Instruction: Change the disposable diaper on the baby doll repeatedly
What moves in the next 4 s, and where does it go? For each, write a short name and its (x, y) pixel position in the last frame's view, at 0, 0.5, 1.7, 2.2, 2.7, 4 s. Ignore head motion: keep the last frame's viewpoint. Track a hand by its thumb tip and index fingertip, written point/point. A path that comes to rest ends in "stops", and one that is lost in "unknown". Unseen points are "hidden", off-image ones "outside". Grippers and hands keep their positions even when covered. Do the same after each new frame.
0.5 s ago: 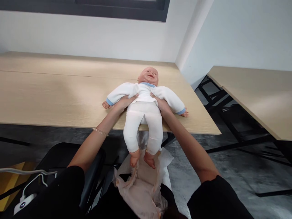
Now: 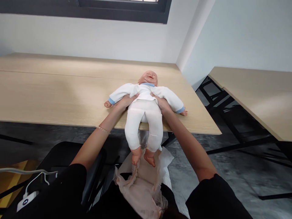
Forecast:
disposable diaper: (144, 181) (144, 181) (145, 180) (145, 183) (144, 182) (143, 187)

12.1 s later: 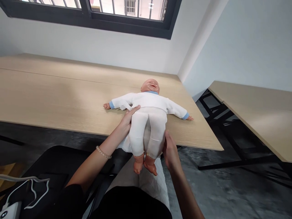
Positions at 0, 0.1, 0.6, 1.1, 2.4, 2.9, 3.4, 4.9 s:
disposable diaper: (146, 137) (146, 137) (146, 137) (146, 137) (150, 119) (149, 118) (150, 117) (150, 122)
right hand: (164, 130)/(157, 129) (159, 133)/(157, 131) (162, 142)/(172, 128) (164, 151)/(155, 140) (156, 102)/(158, 107) (154, 102)/(162, 108) (159, 102)/(160, 106) (174, 119)/(174, 120)

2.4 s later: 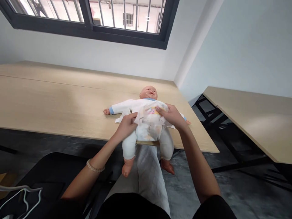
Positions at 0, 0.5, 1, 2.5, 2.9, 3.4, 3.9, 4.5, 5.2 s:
left hand: (140, 121)/(140, 122) (145, 110)/(141, 111) (142, 105)/(141, 106) (160, 121)/(160, 119) (163, 122)/(161, 118) (162, 122)/(162, 111) (161, 121)/(161, 107) (133, 121)/(133, 117) (125, 120)/(121, 118)
right hand: (155, 107)/(156, 112) (152, 107)/(160, 112) (157, 107)/(158, 111) (172, 123)/(171, 124) (168, 116)/(165, 117) (160, 113)/(159, 115) (154, 114)/(157, 113) (154, 114)/(158, 114) (126, 121)/(124, 121)

